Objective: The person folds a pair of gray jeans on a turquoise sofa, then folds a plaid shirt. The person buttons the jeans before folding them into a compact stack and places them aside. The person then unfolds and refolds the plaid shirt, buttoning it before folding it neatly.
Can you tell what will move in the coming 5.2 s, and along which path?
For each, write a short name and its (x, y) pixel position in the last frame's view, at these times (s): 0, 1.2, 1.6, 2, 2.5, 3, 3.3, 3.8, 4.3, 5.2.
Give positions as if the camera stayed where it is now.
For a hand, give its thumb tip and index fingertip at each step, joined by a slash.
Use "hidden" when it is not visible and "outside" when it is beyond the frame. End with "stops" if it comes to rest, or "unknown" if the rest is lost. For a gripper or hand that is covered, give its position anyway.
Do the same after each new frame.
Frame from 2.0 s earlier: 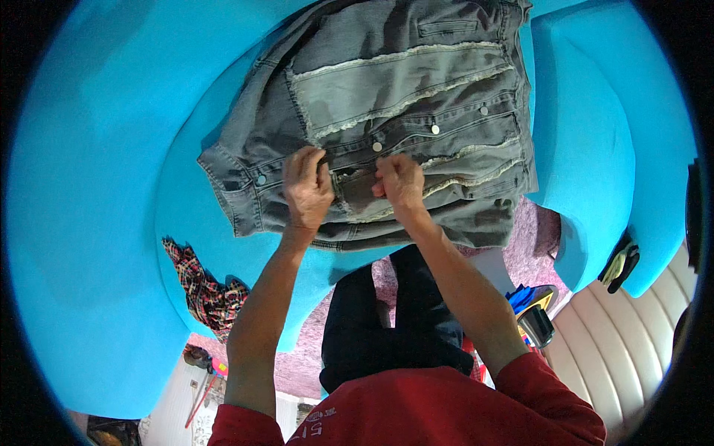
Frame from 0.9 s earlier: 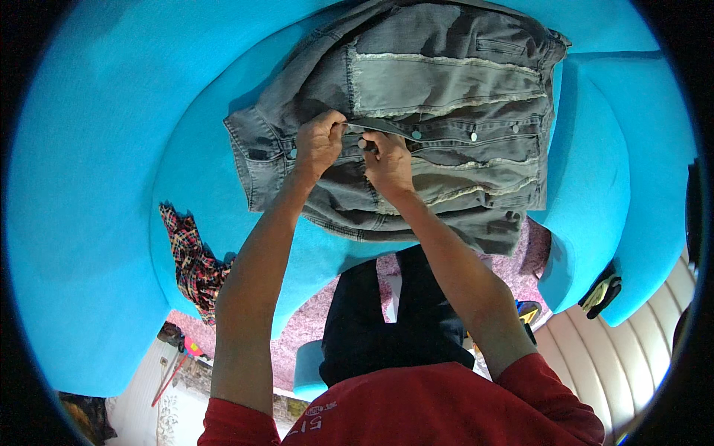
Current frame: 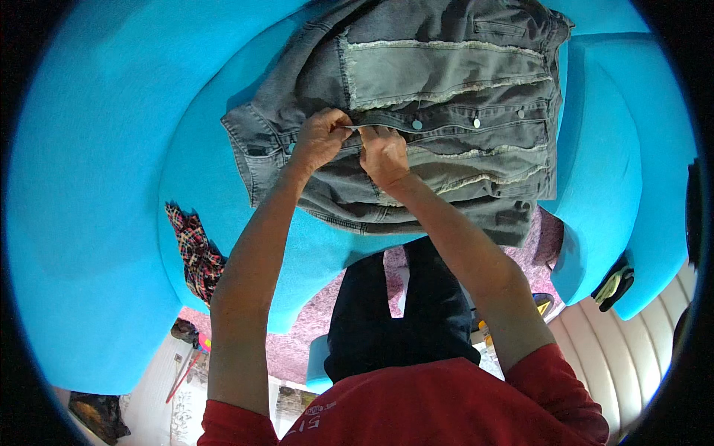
left hand: (347, 130)/(346, 127) (349, 131)/(355, 127) (348, 127)/(354, 129) (351, 131)/(353, 129) (353, 132)/(353, 128) (355, 139)/(356, 131) (357, 151)/(356, 134) (351, 146)/(351, 135) (347, 148)/(353, 134) (342, 139)/(345, 127)
right hand: (365, 140)/(363, 130) (368, 140)/(371, 137) (367, 137)/(370, 138) (365, 135)/(368, 136) (364, 138)/(365, 141) (360, 138)/(366, 145) (360, 138)/(366, 141) (361, 137)/(371, 144) (354, 135)/(365, 142) (358, 132)/(365, 143)

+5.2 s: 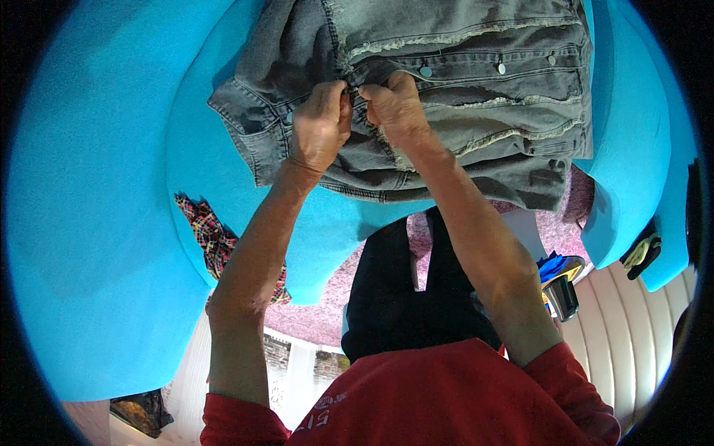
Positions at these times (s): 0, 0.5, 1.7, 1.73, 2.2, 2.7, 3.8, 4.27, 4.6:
left hand: (344, 99)/(346, 85) (339, 96)/(342, 85) (360, 103)/(353, 93) (361, 102)/(354, 92) (362, 105)/(351, 97) (366, 108)/(356, 102) (367, 109)/(358, 101) stops
right hand: (363, 89)/(373, 100) (360, 87)/(373, 105) (366, 87)/(380, 102) (365, 88)/(382, 103) (368, 93)/(372, 106) (373, 100)/(385, 102) (376, 97)/(391, 108) (374, 97)/(390, 100) (376, 97)/(388, 100)

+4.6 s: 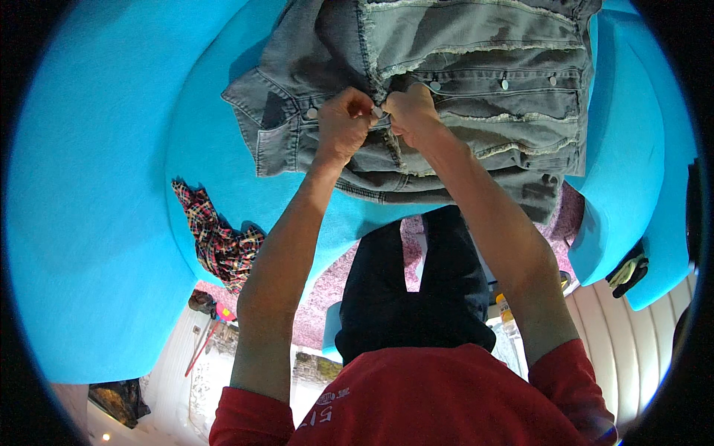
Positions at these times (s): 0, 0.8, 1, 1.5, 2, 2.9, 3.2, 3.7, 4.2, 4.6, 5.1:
gray denim jacket: (440, 86) (442, 88) (440, 88) (442, 84) (432, 83) (437, 75) (424, 78) (449, 72) (441, 69) (418, 69) (421, 70)
left hand: (375, 117)/(369, 109) (375, 116)/(382, 109) (381, 119)/(380, 110) (360, 101)/(357, 91) (315, 120)/(298, 104) (266, 114)/(254, 108) (325, 94)/(298, 71) (482, 117)/(483, 79) (463, 166)/(475, 128) (510, 194)/(524, 176) (487, 206)/(492, 198)
right hand: (386, 102)/(397, 105) (393, 106)/(405, 116) (397, 108)/(402, 119) (484, 125)/(484, 120) (578, 105)/(588, 105) (595, 79)/(592, 77) (574, 84)/(584, 88) (583, 87)/(586, 87) (572, 150)/(577, 153) (565, 175)/(564, 175) (541, 193)/(530, 187)

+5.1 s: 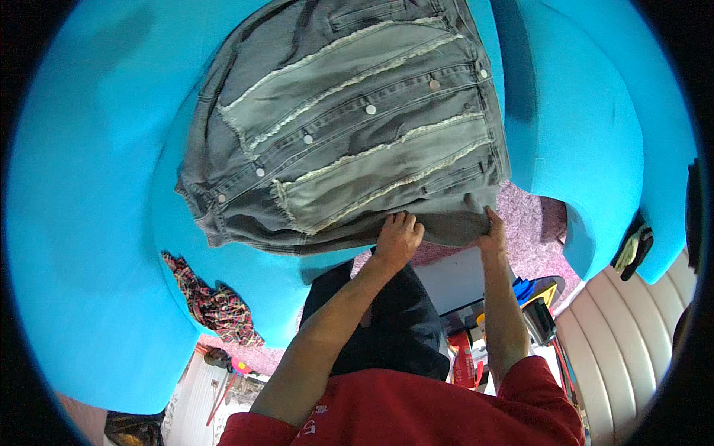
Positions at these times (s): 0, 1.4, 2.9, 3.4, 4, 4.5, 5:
gray denim jacket: (328, 127) (315, 137) (333, 123) stops
left hand: (412, 238)/(415, 230) (332, 295)/(327, 289) (275, 209)/(250, 217) (262, 199)/(258, 197) (261, 192)/(254, 189) (327, 224)/(317, 208) (336, 242)/(335, 242)
right hand: (487, 206)/(475, 203) (555, 269)/(552, 259) (476, 143)/(474, 147) (493, 175)/(495, 177) (528, 137)/(523, 125) (511, 141)/(505, 136) (527, 141)/(519, 133)

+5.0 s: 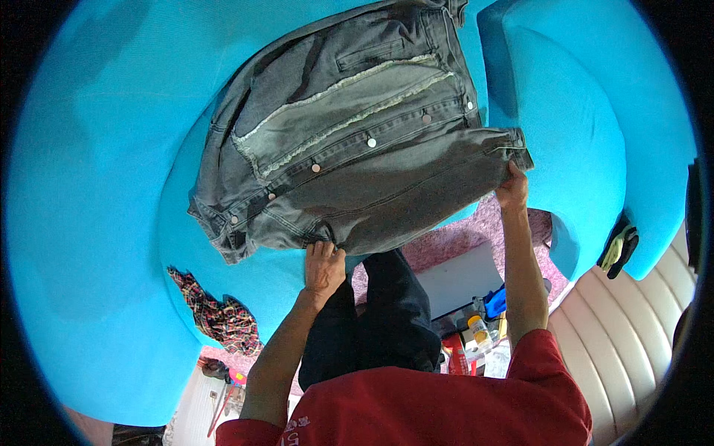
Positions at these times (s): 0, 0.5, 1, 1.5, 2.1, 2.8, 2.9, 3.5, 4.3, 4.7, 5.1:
gray denim jacket: (335, 148) (334, 149) (331, 150) (333, 148) (333, 149) (329, 150) (330, 150) (325, 149) (343, 132) (341, 126) (337, 102)
left hand: (340, 257)/(338, 257) (346, 251)/(337, 221) (340, 261)/(348, 241) (371, 245)/(367, 219) (372, 231)/(365, 208) (337, 215)/(329, 198) (292, 198)/(282, 185) (312, 109)/(300, 83) (309, 55)/(309, 41) (305, 50)/(302, 46) (239, 21)/(233, 18)
right hand: (509, 160)/(502, 153) (507, 157)/(501, 153) (503, 158)/(498, 153) (516, 164)/(521, 157) (450, 193)/(456, 183) (456, 154)/(459, 146) (452, 136)/(453, 131) (347, 71)/(338, 56) (449, 17)/(458, 19) (459, 15)/(467, 17) outside

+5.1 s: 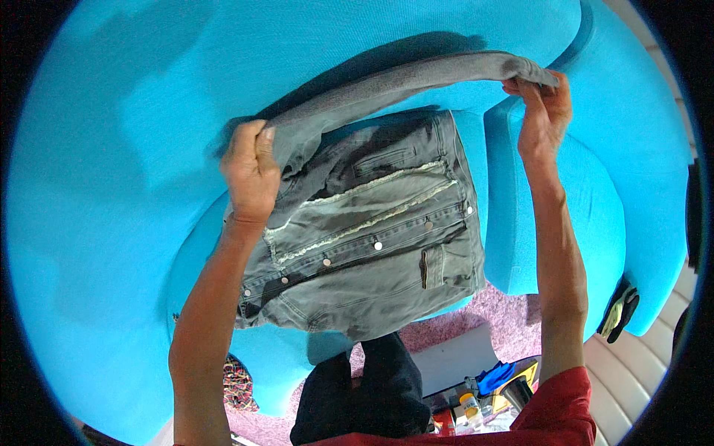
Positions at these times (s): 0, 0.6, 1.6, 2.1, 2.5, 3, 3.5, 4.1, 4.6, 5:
gray denim jacket: (348, 226) (345, 236) (332, 237) (327, 244) (307, 251) (326, 245) (327, 238) (356, 225) (363, 216) (365, 214)
left hand: (270, 133)/(265, 129) (323, 234)/(321, 219) (255, 195)/(246, 190) (244, 226)/(238, 206) (224, 210)/(222, 202) (244, 225)/(235, 210) (243, 224)/(242, 206) (336, 184)/(327, 161) (396, 181)/(396, 152) (409, 179)/(417, 150)
right hand: (521, 76)/(527, 72) (485, 176)/(484, 175) (458, 171)/(466, 155) (468, 202)/(457, 177) (519, 137)/(514, 121) (481, 161)/(481, 153) (483, 144)/(486, 137) (474, 142)/(473, 143) (477, 147)/(481, 142) (479, 149)/(482, 147)

